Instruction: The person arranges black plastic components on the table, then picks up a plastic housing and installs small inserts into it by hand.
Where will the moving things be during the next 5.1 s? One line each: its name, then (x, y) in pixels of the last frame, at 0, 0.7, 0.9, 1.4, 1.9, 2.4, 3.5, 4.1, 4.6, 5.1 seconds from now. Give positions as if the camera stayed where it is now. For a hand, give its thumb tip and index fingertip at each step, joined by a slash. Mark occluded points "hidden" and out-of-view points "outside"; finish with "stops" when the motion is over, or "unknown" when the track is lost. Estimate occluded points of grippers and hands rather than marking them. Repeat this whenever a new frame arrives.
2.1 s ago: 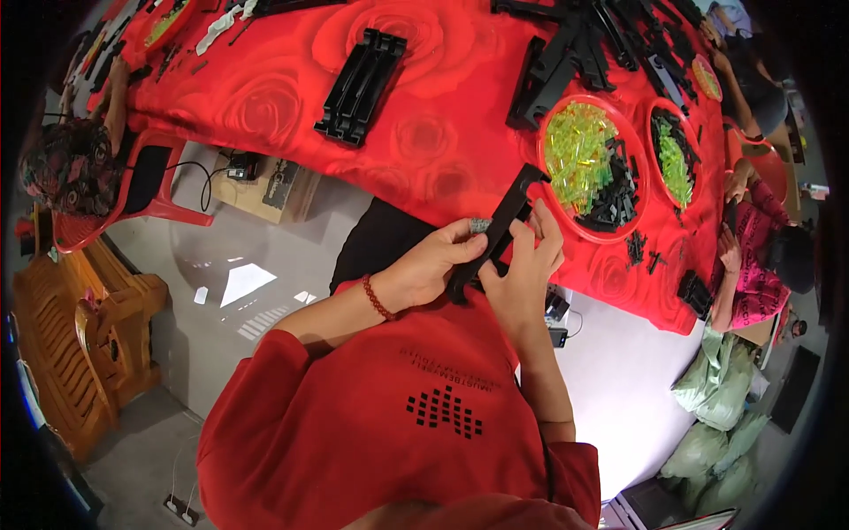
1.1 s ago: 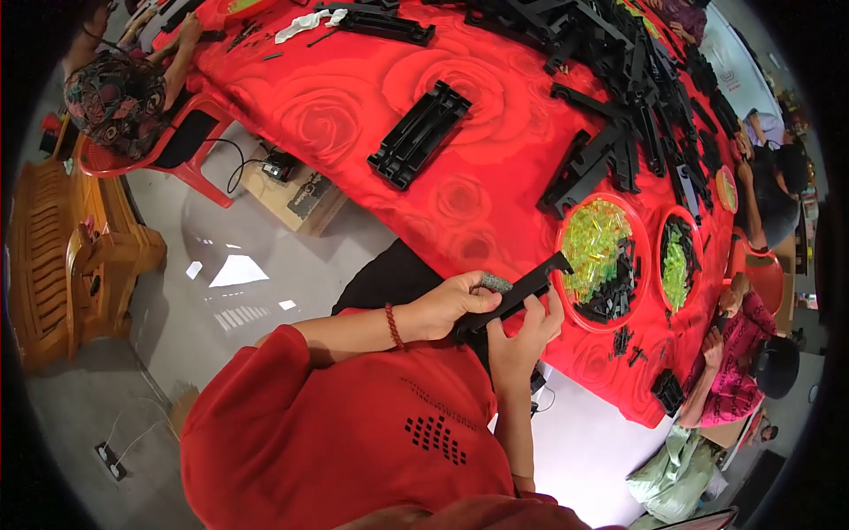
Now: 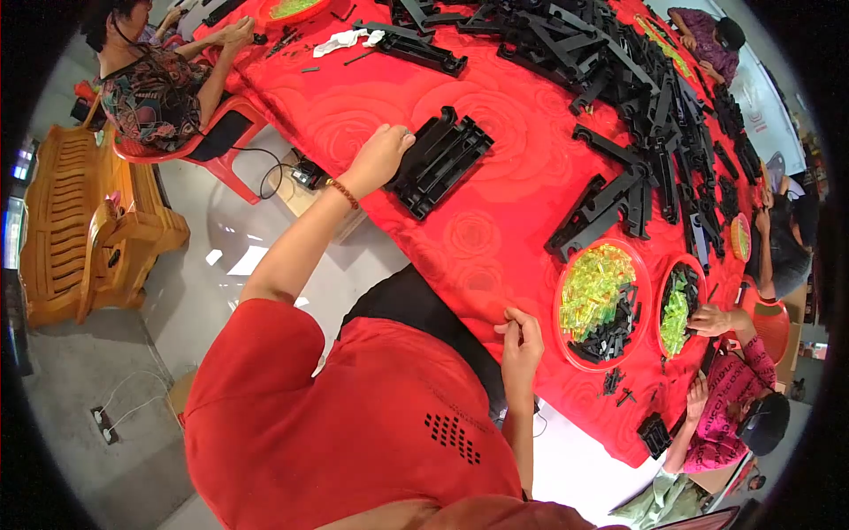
long black plastic housing: (411, 152) (420, 148) (432, 141) stops
bunch of black plastic housings: hidden hidden hidden hidden (637, 95) (637, 98) (639, 117) (626, 161) (603, 175) (604, 183)
left hand: (413, 139)/(401, 139) (410, 143)/(407, 137) (414, 138)/(411, 126) (578, 112)/(567, 85) (635, 79)/(608, 49) (652, 79)/(614, 44) (655, 91)/(628, 72) (647, 131)/(627, 104) (604, 162)/(593, 134) (605, 157)/(589, 127)
right hand: (514, 322)/(510, 312) (511, 324)/(509, 312) (507, 323)/(505, 312) (572, 286)/(568, 269) (666, 106)/(662, 120) (650, 88)/(662, 116) (661, 93)/(645, 104) (661, 142)/(640, 151) (613, 172)/(620, 190) (604, 201)/(621, 199)

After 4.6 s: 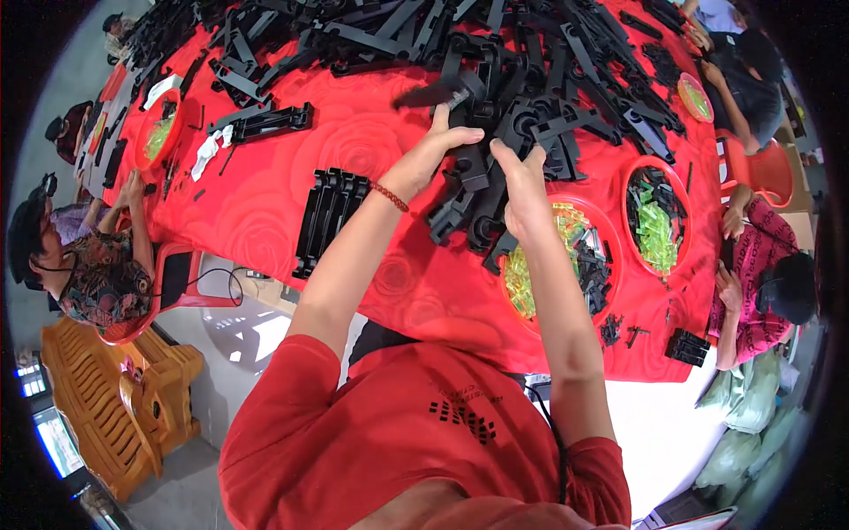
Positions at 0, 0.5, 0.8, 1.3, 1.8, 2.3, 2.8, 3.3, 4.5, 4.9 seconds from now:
long black plastic housing: hidden hidden hidden (426, 120) (410, 122) (404, 135) (387, 133) (378, 187) (455, 352) (458, 342)
long black plastic housing: hidden hidden (467, 267) (467, 267) (467, 267) (465, 254) (472, 243) (475, 245) hidden hidden
left hand: (479, 133)/(463, 100) (483, 121)/(459, 92) (440, 103)/(429, 90) (429, 95)/(398, 91) (407, 99)/(390, 94) (402, 110)/(389, 111) (392, 109)/(373, 98) (377, 178)/(354, 131) (458, 342)/(459, 326) (458, 329)/(464, 319)
right hand: (494, 138)/(525, 139) (500, 176)/(529, 151) (506, 202)/(531, 161) (514, 283)/(511, 259) (457, 314)/(477, 298) (446, 271)/(467, 278) (452, 255)/(473, 261) (453, 247)/(464, 263) (467, 106)/(460, 96) (557, 242)/(555, 233)

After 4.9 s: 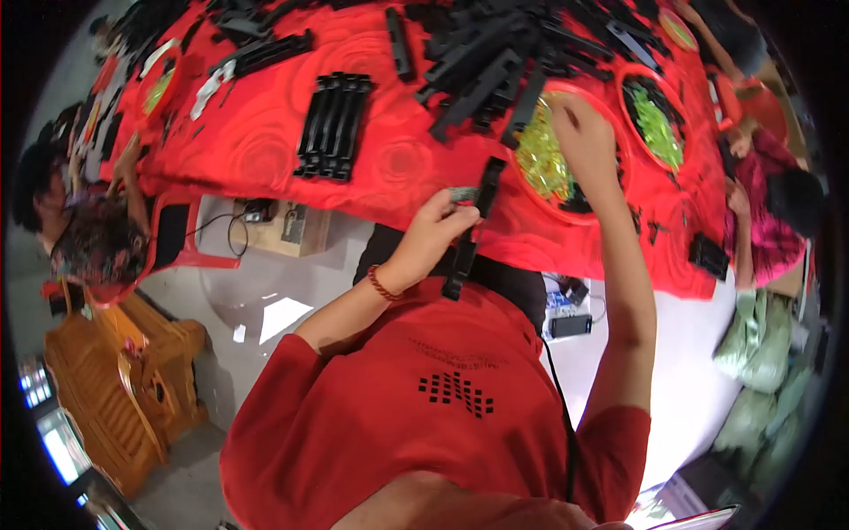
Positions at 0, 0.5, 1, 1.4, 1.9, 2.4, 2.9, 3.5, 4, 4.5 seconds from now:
long black plastic housing: (474, 228) (466, 205) (472, 228) (477, 241) (479, 252) (486, 212) (478, 226) (489, 220) stops
small translucent yellow insert: hidden hidden hidden hidden (507, 216) (515, 212) (523, 208) (500, 201) (494, 207) hidden
left hand: (472, 209)/(477, 203) (463, 192)/(454, 175) (470, 223)/(465, 204) (470, 262)/(476, 227) (468, 268)/(479, 235) (474, 231)/(498, 223) (467, 211)/(488, 211) (480, 211)/(495, 209) (476, 211)/(493, 211) (476, 214)/(492, 216)
right hand: (559, 107)/(556, 104) (463, 250)/(476, 221) (545, 184)/(548, 180) (542, 151)/(557, 148) (516, 214)/(526, 202) (538, 199)/(557, 198) (536, 205)/(538, 195) (510, 190)/(517, 186) (500, 202)/(504, 199) (494, 214)/(497, 205)

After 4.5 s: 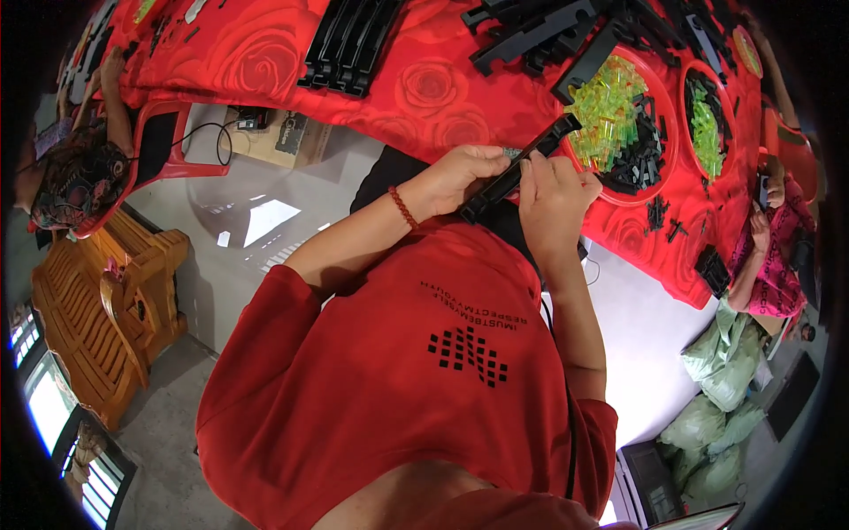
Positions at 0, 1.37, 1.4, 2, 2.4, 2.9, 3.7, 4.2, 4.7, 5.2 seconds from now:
left hand: (504, 157)/(520, 164) (506, 162)/(519, 165) (505, 162)/(518, 163) (499, 143)/(519, 152) (504, 135)/(530, 144) (509, 143)/(529, 150) (507, 149)/(527, 154) (506, 147)/(526, 149) (509, 153)/(530, 150) (513, 153)/(537, 154)
right hand: (528, 165)/(533, 157) (525, 172)/(530, 161) (525, 172)/(530, 162) (522, 177)/(530, 153) (514, 176)/(529, 159) (508, 169)/(523, 161) (511, 168)/(517, 169) (550, 175)/(534, 151) (554, 177)/(537, 155) (524, 172)/(531, 160)

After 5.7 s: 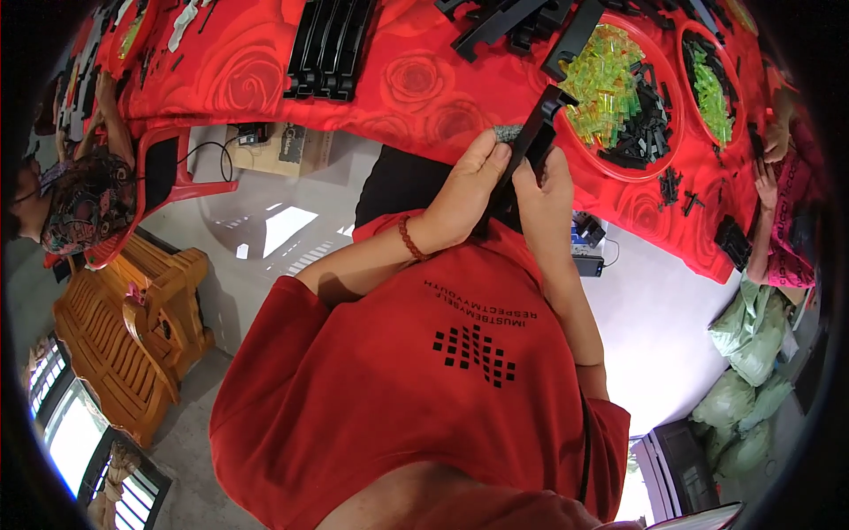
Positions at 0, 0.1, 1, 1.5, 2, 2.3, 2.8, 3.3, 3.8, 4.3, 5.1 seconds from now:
long black plastic housing: (523, 151) (523, 151) (533, 173) (500, 185) (515, 144) (513, 144) (505, 142) (480, 215) (498, 185) (511, 180) (505, 160)
small black plastic clip: hidden hidden hidden hidden hidden hidden hidden hidden hidden (659, 137) (550, 173)
left hand: (507, 146)/(527, 133) (507, 146)/(527, 133) (526, 160)/(538, 164) (512, 146)/(526, 168) (480, 92)/(523, 105) (480, 95)/(526, 109) (475, 112)/(518, 113) (477, 177)/(507, 195) (469, 204)/(486, 189) (493, 206)/(501, 187) (503, 201)/(509, 170)
right hand: (517, 157)/(520, 154) (520, 154)/(521, 150) (518, 185)/(510, 163) (538, 198)/(549, 156) (507, 204)/(552, 138) (516, 206)/(531, 151) (518, 207)/(517, 154) (552, 247)/(517, 222) (663, 148)/(665, 141) (651, 142)/(656, 148) (563, 179)/(562, 164)

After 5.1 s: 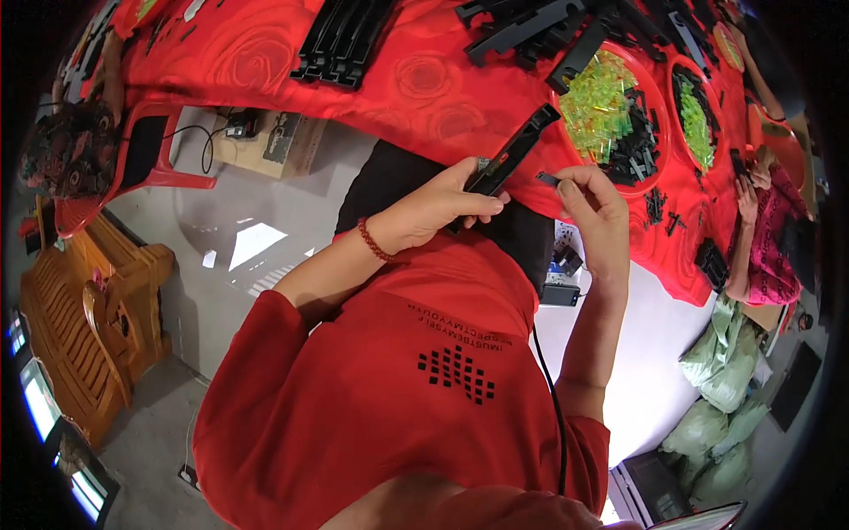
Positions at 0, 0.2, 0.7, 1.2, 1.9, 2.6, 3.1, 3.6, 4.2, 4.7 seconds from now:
long black plastic housing: (503, 166) (497, 172) (497, 171) (497, 173) (501, 172) (506, 167) (506, 175) (505, 172) (515, 193) (514, 203)
small black plastic clip: (548, 179) (530, 169) (508, 160) (496, 172) (498, 171) hidden hidden hidden hidden hidden
left hand: (499, 205)/(504, 177) (492, 202)/(502, 179) (487, 201)/(500, 178) (488, 201)/(498, 183) (491, 185)/(497, 185) (491, 180)/(490, 186) (488, 187)/(477, 184) (487, 182)/(474, 181) (498, 203)/(492, 198) (499, 215)/(486, 206)
right hand: (561, 184)/(559, 171) (548, 170)/(545, 163) (518, 156)/(520, 152) (506, 158)/(511, 159) (504, 158)/(515, 162) (532, 156)/(530, 145) (532, 180)/(524, 165) (530, 177)/(521, 160) (546, 168)/(569, 146) (543, 182)/(570, 154)

